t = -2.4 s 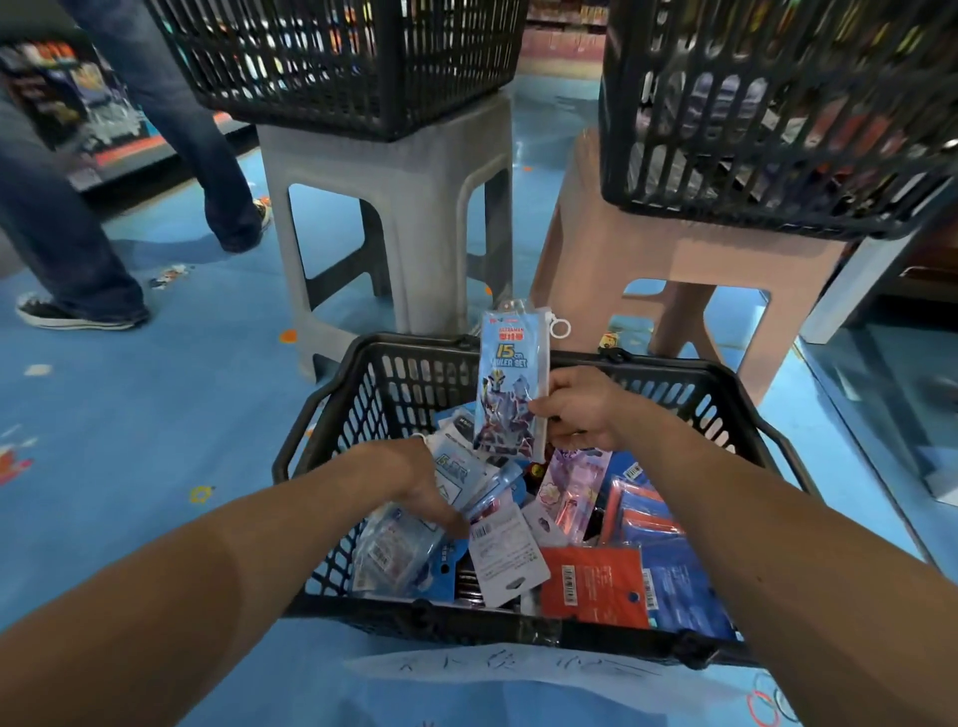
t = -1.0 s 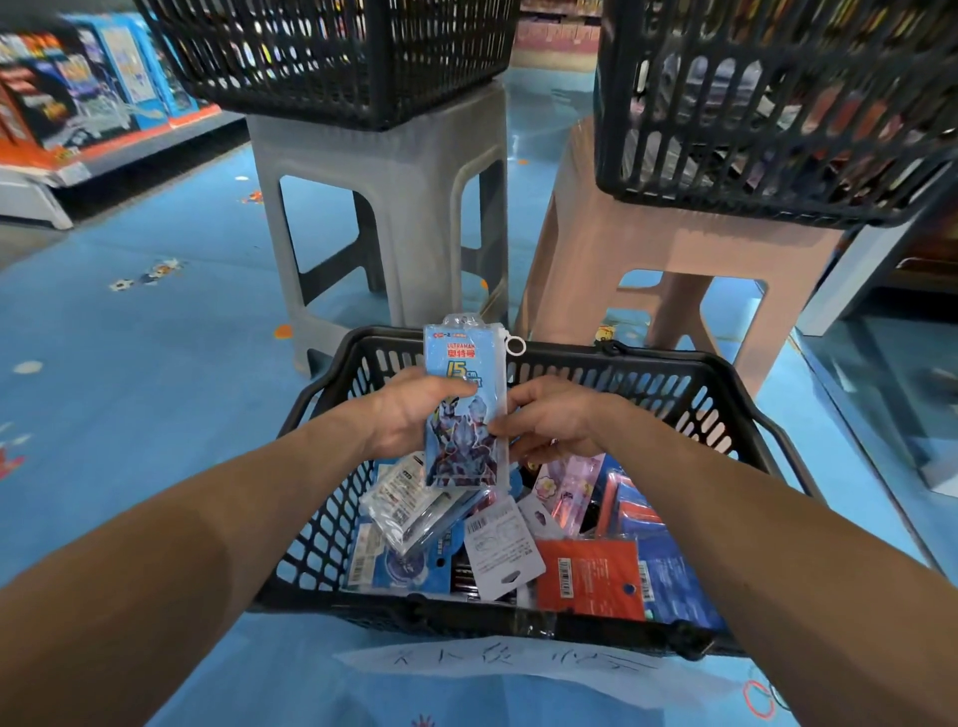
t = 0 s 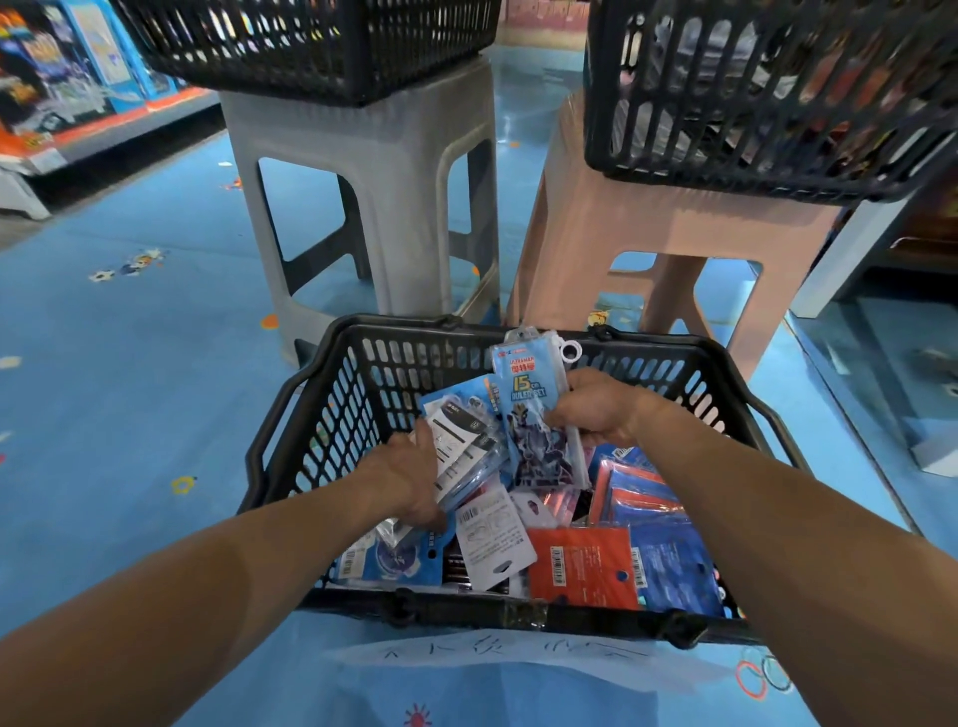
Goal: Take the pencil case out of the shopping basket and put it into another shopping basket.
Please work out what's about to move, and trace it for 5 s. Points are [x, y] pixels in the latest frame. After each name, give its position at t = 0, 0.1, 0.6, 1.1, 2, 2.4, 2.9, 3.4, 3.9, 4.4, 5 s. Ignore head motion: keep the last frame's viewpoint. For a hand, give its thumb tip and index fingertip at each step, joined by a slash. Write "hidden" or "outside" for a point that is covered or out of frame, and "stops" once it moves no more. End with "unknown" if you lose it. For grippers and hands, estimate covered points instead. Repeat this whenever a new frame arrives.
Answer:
blue cartoon pencil cases: [539, 411] [538, 411] [547, 405] [474, 395] [458, 323] [559, 364] [562, 402] [582, 405] [580, 406] [567, 409] [567, 409]
white blister pack: hidden hidden hidden hidden hidden hidden hidden hidden [440, 559] [440, 559] [447, 529]
blue correction tape pack: [389, 558] [389, 558] [389, 558] [389, 558] [389, 558] [389, 558] [389, 558] [393, 530] [398, 498] [414, 547] [414, 547]
left hand: [452, 528]/[421, 412] [453, 530]/[418, 416] [413, 438]/[403, 437] [437, 388]/[449, 406] [471, 307]/[479, 312] [461, 391]/[451, 414] [425, 533]/[440, 466] [403, 493]/[414, 463] [414, 436]/[419, 406] [475, 476]/[495, 462] [476, 505]/[495, 492]
right hand: [550, 425]/[532, 414] [549, 424]/[534, 412] [562, 412]/[541, 398] [493, 402]/[478, 392] [449, 350]/[444, 334] [565, 393]/[547, 381] [574, 414]/[550, 414] [590, 422]/[568, 418] [587, 427]/[564, 419] [575, 427]/[556, 423] [579, 427]/[554, 426]

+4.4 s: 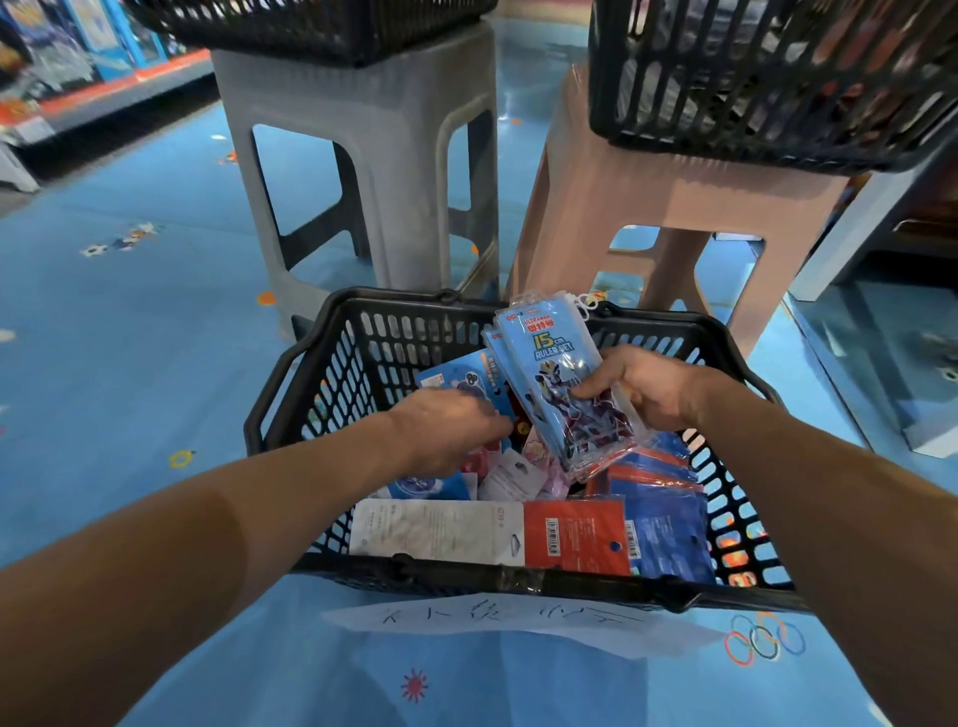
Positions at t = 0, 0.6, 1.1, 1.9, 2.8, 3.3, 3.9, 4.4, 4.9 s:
blue cartoon pencil cases: [566, 384] [566, 383] [557, 364] [539, 360] outside hidden outside outside outside
white blister pack: [437, 531] [445, 501] [403, 390] [429, 456] hidden outside outside outside hidden
left hand: [473, 449]/[493, 437] [474, 478]/[492, 466] [423, 263]/[456, 357] [456, 402]/[463, 407] outside unknown
right hand: [574, 401]/[554, 398] [577, 401]/[553, 400] [570, 380]/[539, 373] [553, 375]/[530, 372] unknown

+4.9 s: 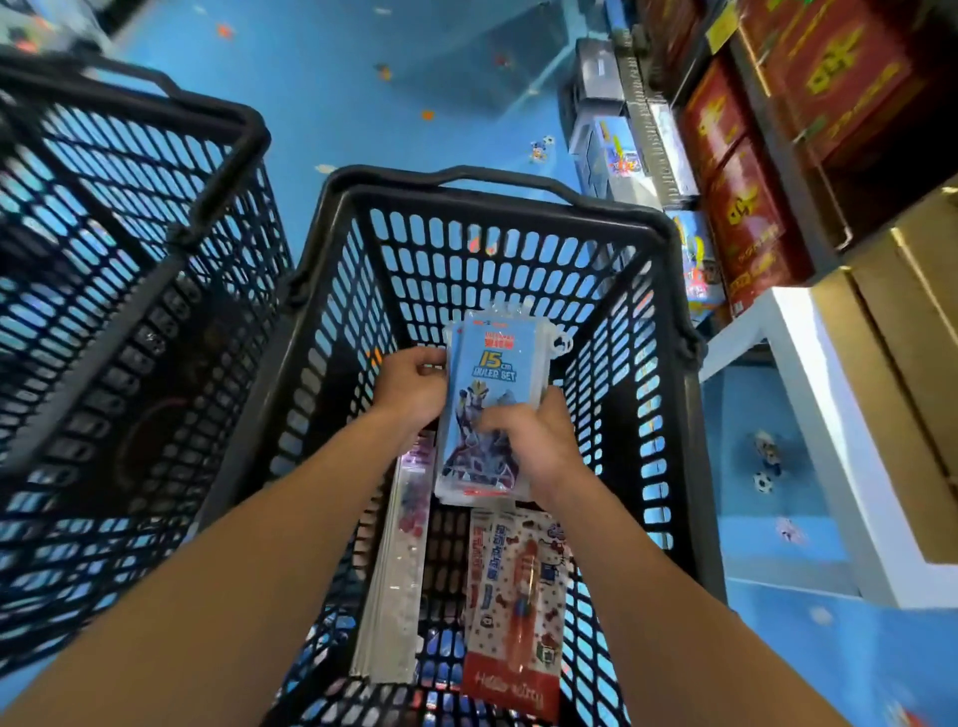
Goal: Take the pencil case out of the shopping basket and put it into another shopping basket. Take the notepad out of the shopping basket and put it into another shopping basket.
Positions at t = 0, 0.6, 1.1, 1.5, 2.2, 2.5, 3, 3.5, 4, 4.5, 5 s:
blue cartoon pencil cases: [491, 408] [483, 403] [489, 408] [474, 404] [475, 403] [474, 406] [470, 407] [470, 407] [470, 407] hidden hidden
left hand: [447, 377]/[464, 367] [436, 357]/[472, 387] [463, 358]/[481, 372] [458, 375]/[473, 377] [466, 358]/[460, 374] [467, 363]/[448, 372] [399, 517]/[381, 431] outside outside outside outside
right hand: [477, 426]/[495, 395] [457, 413]/[480, 398] [473, 418]/[485, 390] [460, 417]/[480, 388] [479, 412]/[498, 386] [476, 428]/[497, 389] [437, 536]/[491, 484] outside outside outside/[437, 709] outside/[434, 693]

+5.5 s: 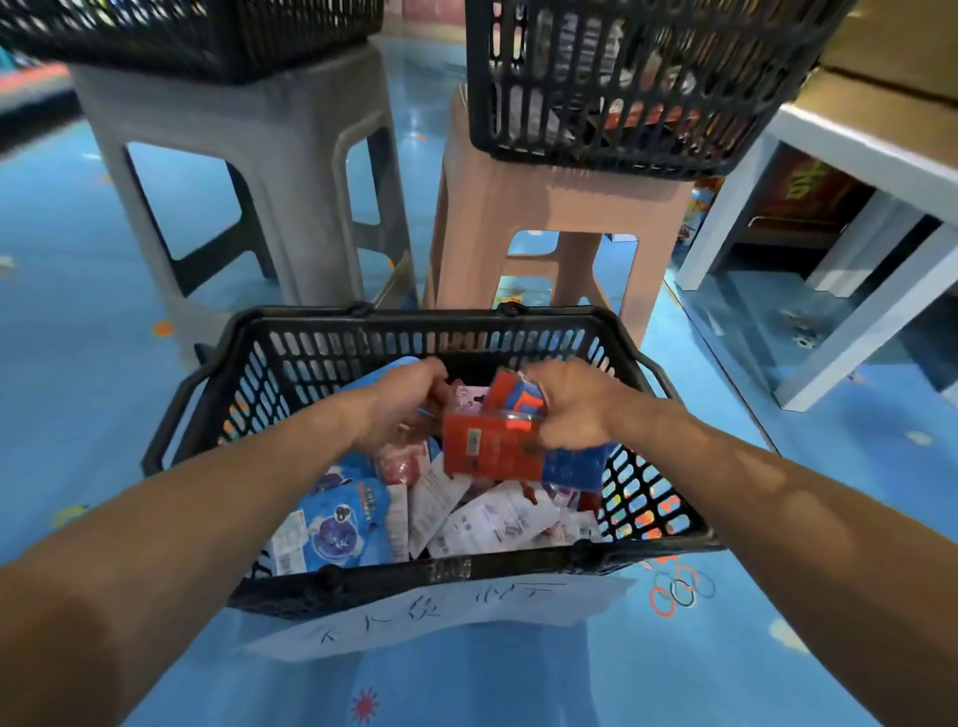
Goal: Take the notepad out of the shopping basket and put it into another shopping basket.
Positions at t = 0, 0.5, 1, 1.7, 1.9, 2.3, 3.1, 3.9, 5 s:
stack of red and blue notepads: [506, 441] [423, 414] [454, 367] [442, 360] [448, 367] [456, 380] [439, 380] [389, 373] [429, 397]
left hand: [454, 384]/[455, 407] [442, 375]/[446, 406] [449, 379]/[428, 349] [452, 426]/[462, 391] [455, 431]/[464, 396] [466, 435]/[468, 400] [453, 405]/[440, 384] [411, 385]/[399, 370] [443, 421]/[433, 399]
right hand: [530, 439]/[526, 417] [464, 419]/[441, 373] [474, 334]/[458, 352] [441, 305]/[459, 314] [465, 274]/[450, 324] [481, 322]/[481, 306] [520, 472]/[538, 425] [513, 394]/[511, 369] [513, 473]/[528, 425]

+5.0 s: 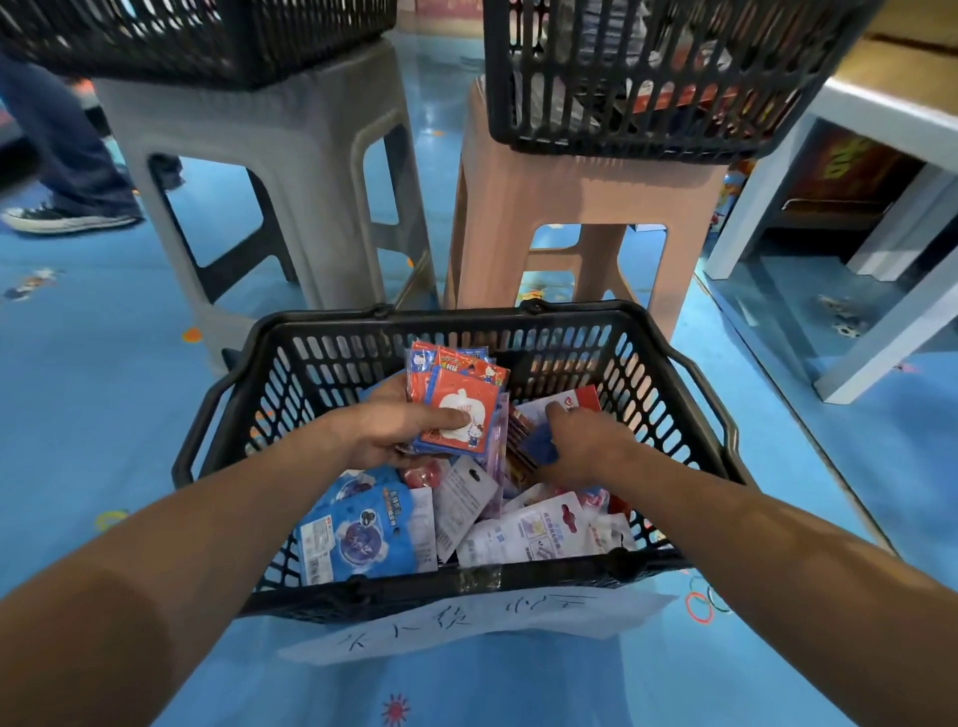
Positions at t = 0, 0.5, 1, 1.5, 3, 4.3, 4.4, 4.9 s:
stack of red and blue notepads: [452, 399] [439, 393] [450, 374] [438, 374] [471, 386] outside outside hidden
left hand: [468, 423]/[456, 401] [459, 412]/[444, 390] [401, 312]/[470, 367] [449, 344]/[456, 368] [474, 456]/[490, 417] outside unknown
right hand: [541, 475]/[554, 426] [556, 373]/[544, 372] [461, 358]/[487, 307] [458, 360]/[469, 312] [492, 323]/[487, 331] outside outside unknown

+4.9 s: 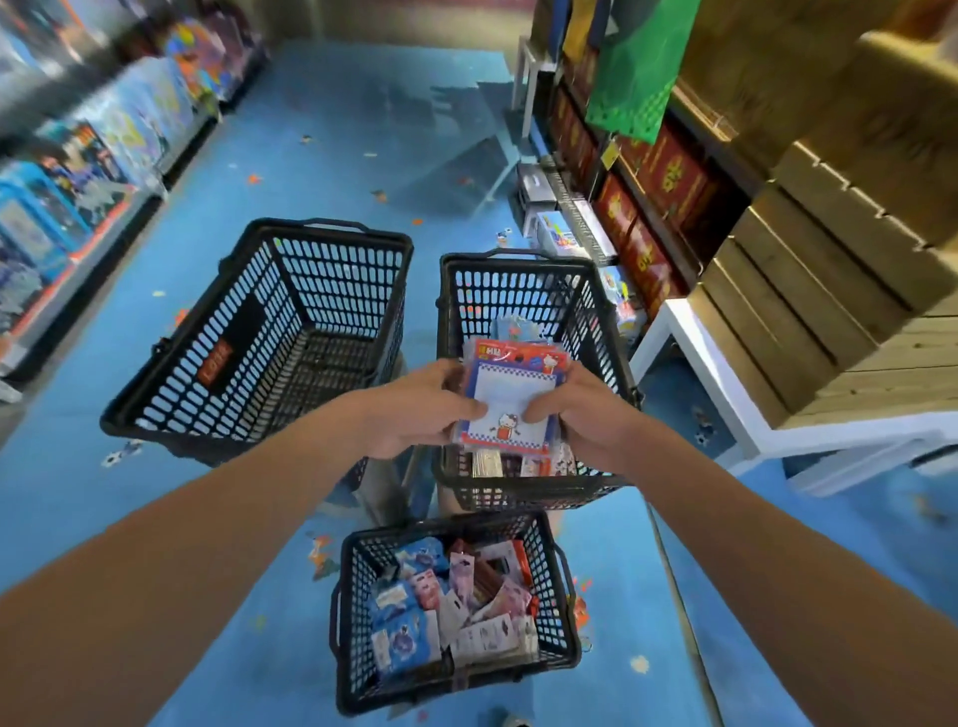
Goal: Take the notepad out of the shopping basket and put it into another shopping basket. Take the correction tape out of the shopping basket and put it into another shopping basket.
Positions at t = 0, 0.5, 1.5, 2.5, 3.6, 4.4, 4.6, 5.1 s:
stack of red and blue notepads: [510, 397] [512, 433] [502, 449] [480, 461] hidden hidden hidden hidden
blue correction tape pack: [401, 645] [401, 645] [401, 645] [401, 645] [412, 640] [396, 596] [404, 592] [417, 571]
blue correction tape pack: [421, 556] [421, 556] [421, 556] [421, 556] [421, 556] [416, 575] [434, 578] [439, 554]
left hand: [483, 414]/[482, 389] [491, 446]/[498, 445] [490, 463]/[473, 448] [466, 538]/[455, 551] [417, 660]/[398, 630] [388, 604]/[386, 614] [395, 588]/[402, 592] [408, 569]/[417, 568]
right hand: [515, 427]/[510, 380] [517, 442]/[521, 436] [518, 454]/[518, 451] [480, 502]/[481, 506] [423, 625]/[427, 616] [421, 562]/[432, 571] [434, 561]/[445, 567] [456, 547]/[439, 560]

